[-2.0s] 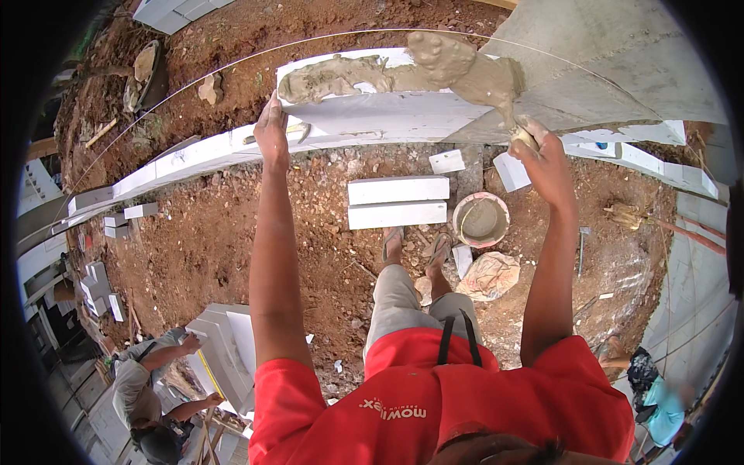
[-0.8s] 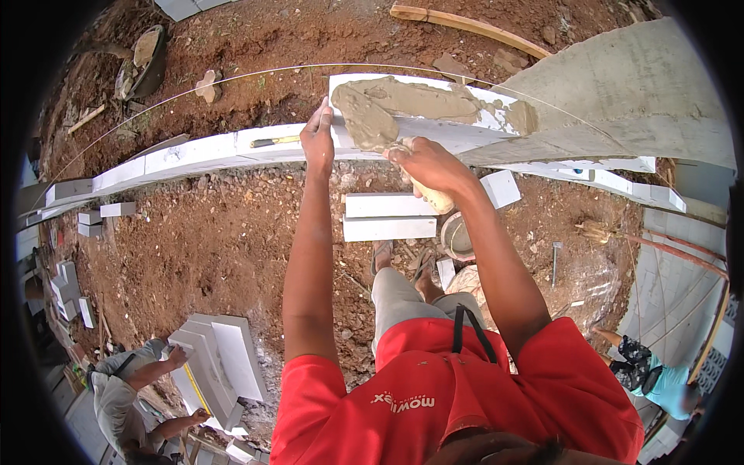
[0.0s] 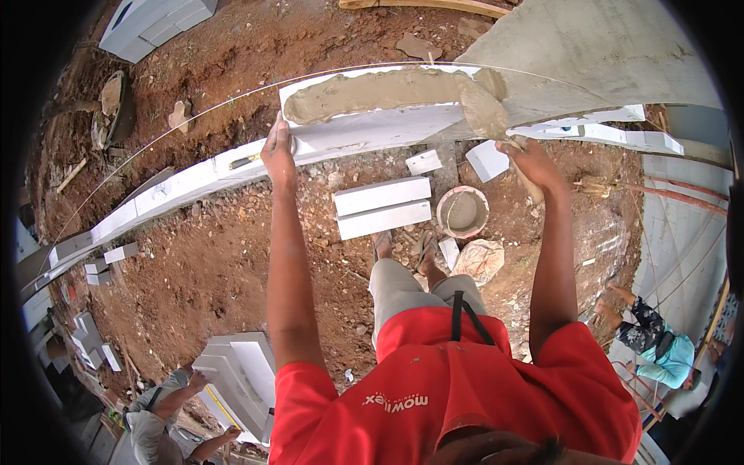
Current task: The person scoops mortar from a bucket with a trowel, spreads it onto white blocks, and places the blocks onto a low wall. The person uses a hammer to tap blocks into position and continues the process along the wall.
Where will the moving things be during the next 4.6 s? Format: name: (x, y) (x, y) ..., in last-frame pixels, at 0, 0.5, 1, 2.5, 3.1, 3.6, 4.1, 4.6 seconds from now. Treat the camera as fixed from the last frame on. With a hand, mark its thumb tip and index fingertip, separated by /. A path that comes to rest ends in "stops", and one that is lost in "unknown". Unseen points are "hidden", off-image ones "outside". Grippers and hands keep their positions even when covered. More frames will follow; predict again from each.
mortar trowel with wooden handle: (495, 126) (498, 158) (479, 177) (463, 228) stops
long white building block: (385, 220) (385, 220) (385, 220) (385, 217) (383, 221) (379, 241) (404, 227) (430, 217)
left hand: (282, 123)/(281, 115) (278, 124)/(277, 116) (273, 122)/(271, 115) (353, 218)/(337, 230) (345, 223)/(337, 232) (338, 254)/(332, 259) (416, 254)/(393, 236) (420, 246)/(425, 215)
right hand: (496, 145)/(505, 151) (502, 176)/(506, 177) (486, 204)/(489, 203) (434, 192)/(436, 197) (428, 198)/(425, 203) (454, 240)/(447, 238) (424, 237)/(423, 240) (460, 234)/(467, 233)

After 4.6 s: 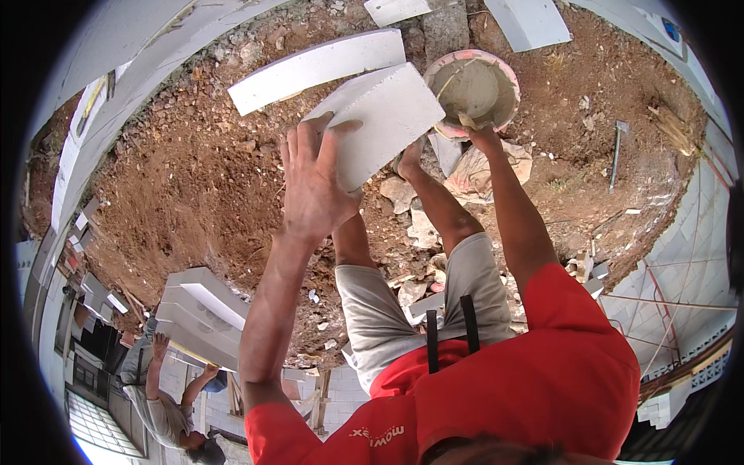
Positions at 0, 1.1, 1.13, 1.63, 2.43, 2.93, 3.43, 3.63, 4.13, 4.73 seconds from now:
mortar trowel with wooden handle: (467, 113) (513, 120) (513, 114) (456, 93) (454, 97) (485, 135) (491, 117) stops
long white building block: (370, 122) (390, 99) (390, 93) (382, 93) (379, 89) (382, 85) (373, 121) (329, 252) outside outside
left hand: (349, 184)/(353, 121) (365, 131)/(333, 72) (367, 129)/(334, 70) (362, 127)/(327, 70) (360, 125)/(323, 66) (361, 121)/(321, 59) (381, 148)/(338, 102) (381, 235)/(328, 167) (366, 438)/outside (248, 434)/(142, 422)
right hand: (465, 126)/(479, 125) (528, 171)/(523, 148) (528, 172)/(522, 146) (479, 134)/(487, 108) (461, 136)/(468, 115) (493, 181)/(499, 167) (487, 156)/(512, 116) (431, 305)/(419, 211) unknown

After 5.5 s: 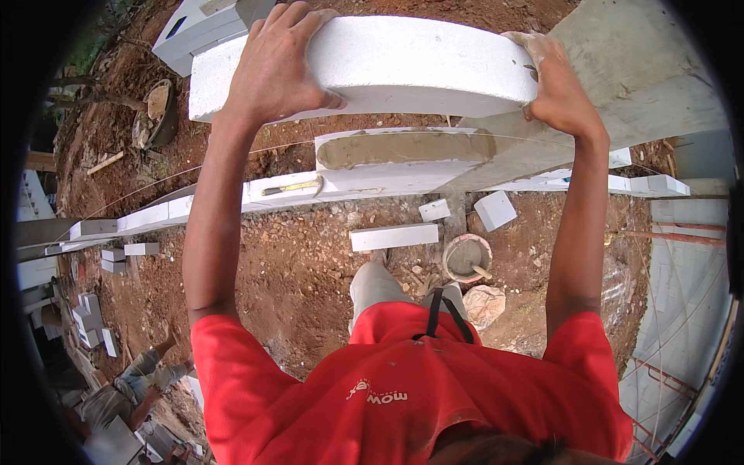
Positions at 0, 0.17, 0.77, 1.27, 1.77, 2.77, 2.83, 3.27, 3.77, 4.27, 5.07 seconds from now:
long white building block: (378, 66) (399, 90) (413, 125) (407, 122) (398, 124) (389, 131) (387, 134) (388, 146) (400, 128) stops
claw hammer with yellow handle: (295, 186) (295, 186) (295, 186) (295, 186) (295, 186) (295, 186) (295, 186) (307, 194) (308, 199) (386, 255) (517, 177)
left hand: (330, 92)/(327, 12) (359, 112)/(351, 45) (386, 139)/(380, 82) (391, 142)/(384, 83) (400, 143)/(390, 81) (306, 228)/(307, 221) (306, 220)/(306, 216) (294, 200)/(296, 189) (295, 212)/(295, 200) (370, 249)/(377, 242) (438, 131)/(441, 102)
right hand: (532, 99)/(511, 36) (533, 109)/(514, 60) (529, 135)/(511, 95) (514, 138)/(506, 102) (507, 135)/(505, 103) (470, 120)/(490, 103) (454, 113)/(475, 100) (438, 114)/(453, 100) (458, 244)/(461, 243) (404, 240)/(401, 240) (478, 208)/(477, 205)

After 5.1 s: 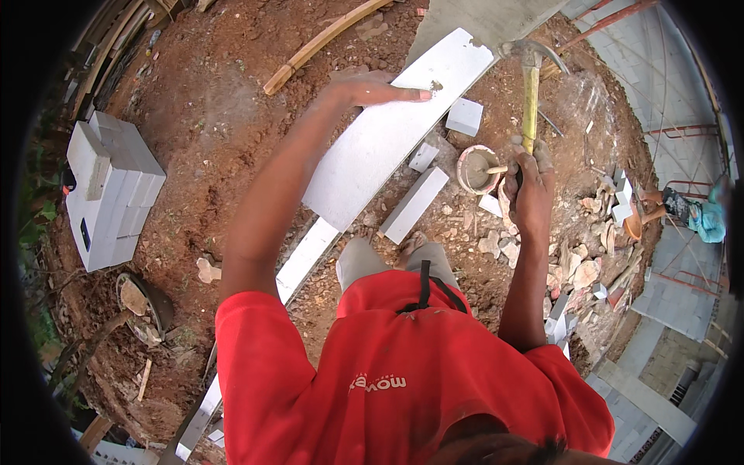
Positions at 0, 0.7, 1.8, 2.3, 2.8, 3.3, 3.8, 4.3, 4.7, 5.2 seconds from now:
long white building block: (393, 130) (393, 130) (389, 140) (377, 144) (370, 147) (379, 149) (378, 150) (381, 146) (385, 134) (406, 122)
claw hammer with yellow handle: (530, 102) (534, 73) (495, 94) (460, 141) (505, 124) (469, 153) (476, 158) (457, 181) (467, 128) (495, 91)
left hand: (430, 107)/(387, 77) (439, 106)/(401, 86) (435, 110)/(401, 81) (357, 189)/(360, 126) (365, 188)/(371, 130) (370, 186)/(369, 127) (364, 184)/(366, 126) (361, 184)/(365, 124) (382, 166)/(370, 101) (440, 124)/(427, 59)
right hand: (521, 148)/(513, 144) (508, 121)/(504, 132) (502, 146)/(497, 167) (476, 196)/(475, 212) (496, 200)/(495, 225) (473, 212)/(476, 239) (477, 225)/(476, 252) (466, 230)/(470, 250) (481, 203)/(473, 212) (499, 134)/(498, 149)

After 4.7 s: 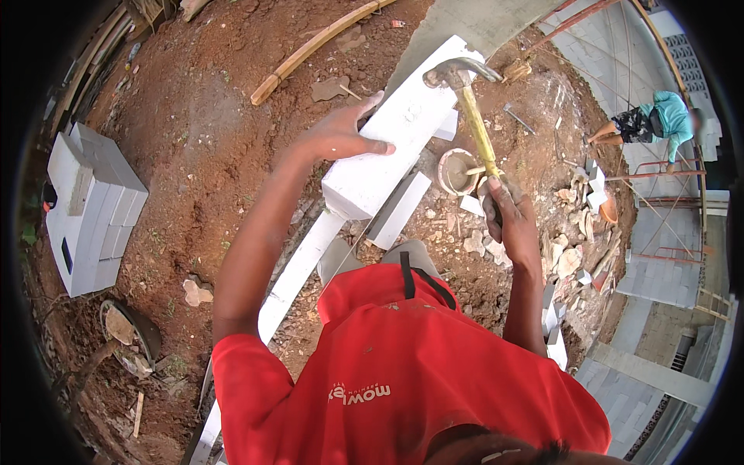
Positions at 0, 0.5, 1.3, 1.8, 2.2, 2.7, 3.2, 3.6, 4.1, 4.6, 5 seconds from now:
long white building block: (401, 126) (418, 116) (410, 126) (404, 132) (388, 155) (379, 154) (372, 159) (368, 158) (357, 161) (370, 162) (384, 144)
claw hammer with yellow handle: (474, 119) (491, 88) (482, 91) (496, 141) (511, 168) (453, 153) (458, 165) (474, 154) (459, 166) (444, 162) (446, 172)
left hand: (400, 155)/(377, 99) (441, 120)/(427, 62) (432, 119)/(421, 61) (400, 131)/(360, 85) (381, 162)/(351, 112) (373, 174)/(358, 124) (363, 195)/(357, 146) (365, 185)/(361, 143) (367, 187)/(359, 143) (375, 177)/(364, 132) (388, 170)/(371, 115)
right hand: (494, 182)/(485, 193) (497, 125)/(494, 140) (483, 124)/(480, 146) (501, 200)/(498, 201) (508, 216)/(498, 206) (471, 214)/(464, 214) (468, 226)/(462, 237) (464, 223)/(461, 239) (451, 230)/(453, 247) (455, 231)/(454, 249) (448, 228)/(449, 240)

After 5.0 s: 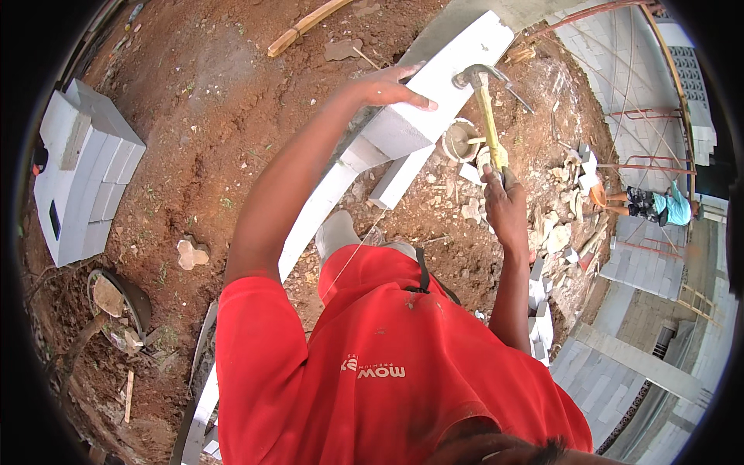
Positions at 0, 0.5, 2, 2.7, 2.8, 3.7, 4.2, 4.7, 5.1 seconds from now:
long white building block: (442, 84) (449, 76) (449, 67) (441, 68) stops
claw hammer with yellow handle: (488, 119) (489, 100) (451, 263) (472, 264) (475, 259) (518, 165) (505, 147) (506, 148) (491, 144)
left hand: (435, 111)/(412, 66) (428, 112)/(414, 69) (477, 69)/(481, 34) (545, 92)/(542, 86) (543, 98)/(539, 93) (412, 211)/(408, 219) (486, 220)/(480, 223) (451, 189)/(445, 193) (476, 165)/(470, 165)
right hand: (488, 167)/(486, 180) (485, 144)/(484, 151) (436, 278)/(438, 285) (452, 275)/(451, 279) (456, 270)/(455, 274) (507, 175)/(510, 177) (500, 146)/(502, 148) (504, 155)/(504, 157) (454, 166)/(457, 166)

